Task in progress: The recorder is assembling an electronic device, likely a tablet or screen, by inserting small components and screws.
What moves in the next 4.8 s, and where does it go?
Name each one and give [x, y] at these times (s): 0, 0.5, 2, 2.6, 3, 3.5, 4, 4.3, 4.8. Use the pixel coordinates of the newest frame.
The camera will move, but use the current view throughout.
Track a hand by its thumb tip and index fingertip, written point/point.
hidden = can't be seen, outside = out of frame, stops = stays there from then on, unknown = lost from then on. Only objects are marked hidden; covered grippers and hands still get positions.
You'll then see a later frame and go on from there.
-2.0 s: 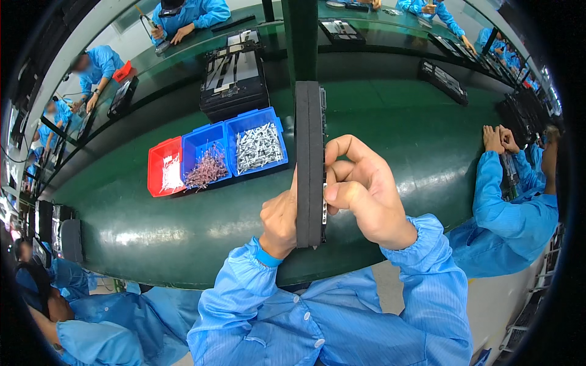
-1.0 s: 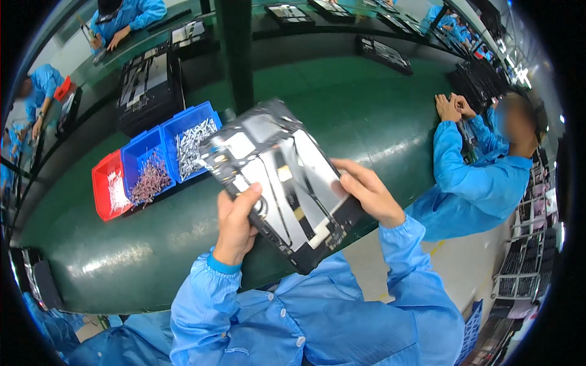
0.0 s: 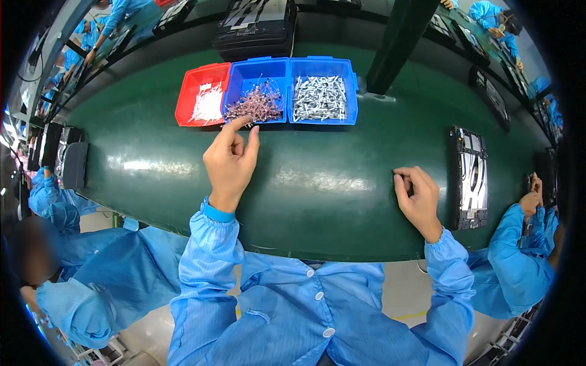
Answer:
open tablet assembly on black foam tray: [490, 98] [490, 98] [490, 98] [477, 83] [461, 74] [457, 63] [412, 187] [394, 202] [381, 206]
small thin pink button piece: hidden hidden [246, 84] [367, 169] [377, 171] [375, 169] [367, 172] [379, 186] [374, 193]
left hand: [254, 130]/[249, 120] [268, 106]/[266, 99] [247, 90]/[245, 85] [362, 175]/[364, 170] [370, 175]/[371, 170] [367, 171]/[368, 166] [357, 169]/[359, 162] [374, 191]/[374, 186] [369, 196]/[368, 191]
right hand: [398, 180]/[399, 175] [379, 138]/[379, 137] [379, 138]/[379, 136] [478, 94]/[482, 97] [484, 94]/[483, 99] [464, 67]/[466, 78] [388, 232]/[364, 253] [389, 273]/[376, 273] [410, 163]/[423, 149]

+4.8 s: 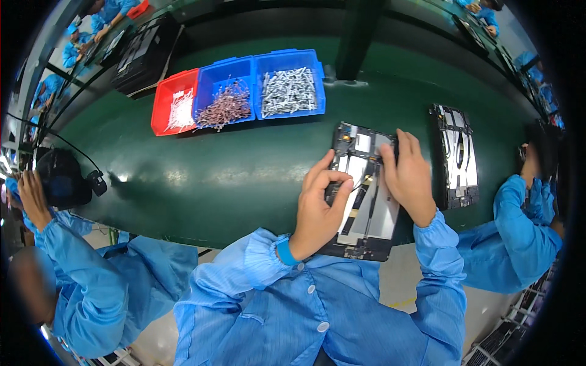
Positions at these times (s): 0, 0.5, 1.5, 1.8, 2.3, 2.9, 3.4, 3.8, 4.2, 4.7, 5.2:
open tablet assembly on black foam tray: [362, 192] [348, 207] stops
small thin pink button piece: [353, 180] [316, 188] [321, 175] [313, 175] [311, 175] [311, 176] [313, 176] [317, 175] hidden hidden hidden
small silver button strip: hidden hidden hidden hidden hidden hidden hidden hidden hidden [283, 102] [305, 102]
left hand: [348, 184]/[347, 179] [312, 194]/[311, 187] [303, 186]/[301, 166] [307, 178]/[305, 174] [307, 178]/[304, 176] [306, 176]/[301, 177] [305, 176]/[302, 177] [310, 175]/[305, 170] [318, 177]/[310, 172] [320, 172]/[313, 170] [295, 130]/[295, 130]
right hand: [389, 146]/[402, 130] [374, 148]/[386, 127] [326, 182]/[327, 175] [325, 181]/[326, 176] [324, 182]/[329, 178] [324, 181]/[329, 181] [329, 184]/[332, 181] [332, 181]/[338, 177] [346, 126]/[347, 123] [291, 106]/[287, 102] [308, 104]/[311, 104]

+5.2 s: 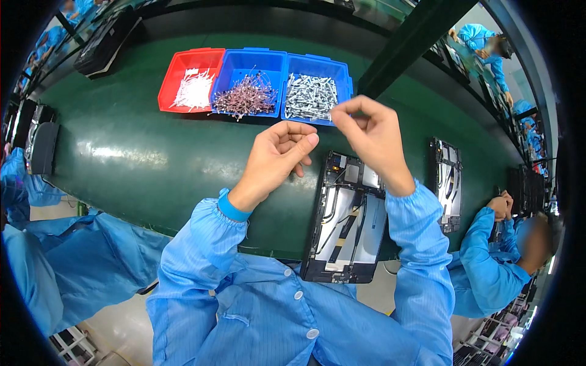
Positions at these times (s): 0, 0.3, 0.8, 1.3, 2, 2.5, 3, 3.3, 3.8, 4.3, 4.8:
open tablet assembly on black foam tray: [347, 219] [347, 219] [347, 219] [347, 219] [347, 219] [347, 219] [352, 219] [404, 119] [371, 119] [376, 123] [375, 127]
small silver button strip: [331, 112] [328, 149] [332, 155] [326, 161] [372, 152] [370, 207] [386, 199] [453, 194] [428, 166] [424, 170] [421, 175]
left hand: [316, 137]/[313, 136] [319, 149]/[315, 148] [326, 170]/[325, 166] [318, 153]/[319, 157] [188, 89]/[190, 85] [302, 224]/[295, 190] [348, 211]/[350, 212] [390, 172]/[396, 154] [362, 165]/[369, 151] [368, 167]/[373, 154] [364, 170]/[370, 154]
right hand: [335, 115]/[335, 115] [338, 153]/[336, 152] [338, 157]/[336, 153] [334, 169]/[334, 165] [375, 152]/[376, 151] [373, 204]/[375, 203] [389, 197]/[389, 198] [461, 191]/[458, 190] [433, 165]/[430, 164] [429, 171]/[428, 169] [425, 175]/[427, 180]

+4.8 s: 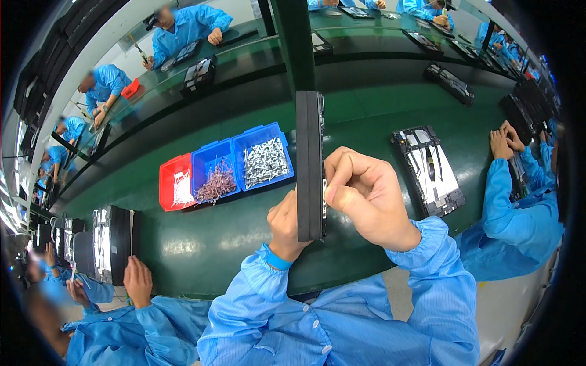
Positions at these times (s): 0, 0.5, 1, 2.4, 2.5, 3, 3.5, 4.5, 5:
open tablet assembly on black foam tray: [311, 166] [310, 166] [321, 167] [358, 198] [398, 186] [438, 167] [435, 170] [429, 162] [429, 162]
small silver button strip: [324, 198] [324, 198] [338, 198] hidden hidden hidden hidden hidden hidden
left hand: [319, 204]/[315, 189] [320, 204]/[313, 184] [326, 200]/[308, 169] [339, 199]/[347, 201] [343, 200]/[341, 189] [351, 206]/[345, 195] [349, 209]/[348, 202] [372, 190]/[369, 190] [375, 176]/[371, 175]
right hand: [329, 195]/[334, 198] [331, 188]/[329, 190] [337, 183]/[340, 175] [412, 207]/[407, 189] [439, 195]/[435, 182] [471, 173]/[463, 167] [465, 175]/[464, 179] [390, 232]/[389, 190] [363, 215]/[373, 221]

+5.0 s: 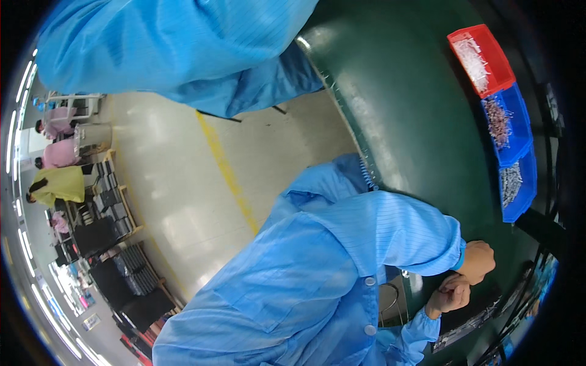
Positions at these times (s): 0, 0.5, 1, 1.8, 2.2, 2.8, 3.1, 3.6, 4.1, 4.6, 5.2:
open tablet assembly on black foam tray: [537, 284] [537, 284] [537, 284] [537, 284] [537, 284] [537, 284] [537, 284] [537, 284] [529, 247] [529, 231] [537, 254]
left hand: [475, 276]/[475, 270] [471, 277]/[469, 273] [470, 272]/[469, 270] [469, 270]/[468, 267] [467, 269]/[468, 268] [464, 267]/[465, 266] [461, 271]/[463, 271] [466, 268]/[466, 267] [470, 269]/[470, 268] [468, 270]/[469, 269] [475, 269]/[475, 267]
right hand: [458, 285]/[447, 289] [396, 269]/[402, 273] [398, 263]/[402, 276] [398, 251]/[400, 267] [392, 253]/[396, 264] [380, 251]/[385, 252] [376, 256]/[382, 255] [397, 257]/[402, 269] [514, 269]/[517, 288] [515, 240]/[514, 247] [534, 270]/[530, 270]

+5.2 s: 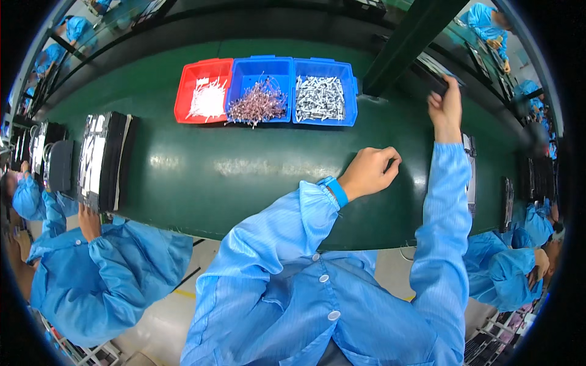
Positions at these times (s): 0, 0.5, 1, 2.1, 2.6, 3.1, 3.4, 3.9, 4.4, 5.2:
open tablet assembly on black foam tray: [428, 68] [387, 205] [357, 204] [347, 208] [347, 211] [355, 211] stops
small thin pink button piece: hidden hidden [264, 119] [338, 199] [335, 201] [342, 190] [343, 194] [346, 182] [330, 178] [327, 180]
left hand: [396, 164]/[395, 162] [284, 142]/[283, 130] [262, 122]/[258, 114] [332, 205]/[334, 200] [331, 204]/[331, 198] [336, 195]/[339, 186] [336, 196]/[338, 190] [323, 189]/[323, 166] [323, 177]/[319, 176] [321, 179]/[317, 179]
right hand: [443, 75]/[441, 81] [413, 252]/[404, 245] [372, 263]/[367, 249] [362, 219]/[389, 193] [373, 168]/[378, 157] [368, 199]/[375, 172] [350, 203]/[351, 194] [349, 189]/[351, 185] [339, 186]/[344, 184] [337, 189]/[342, 186]

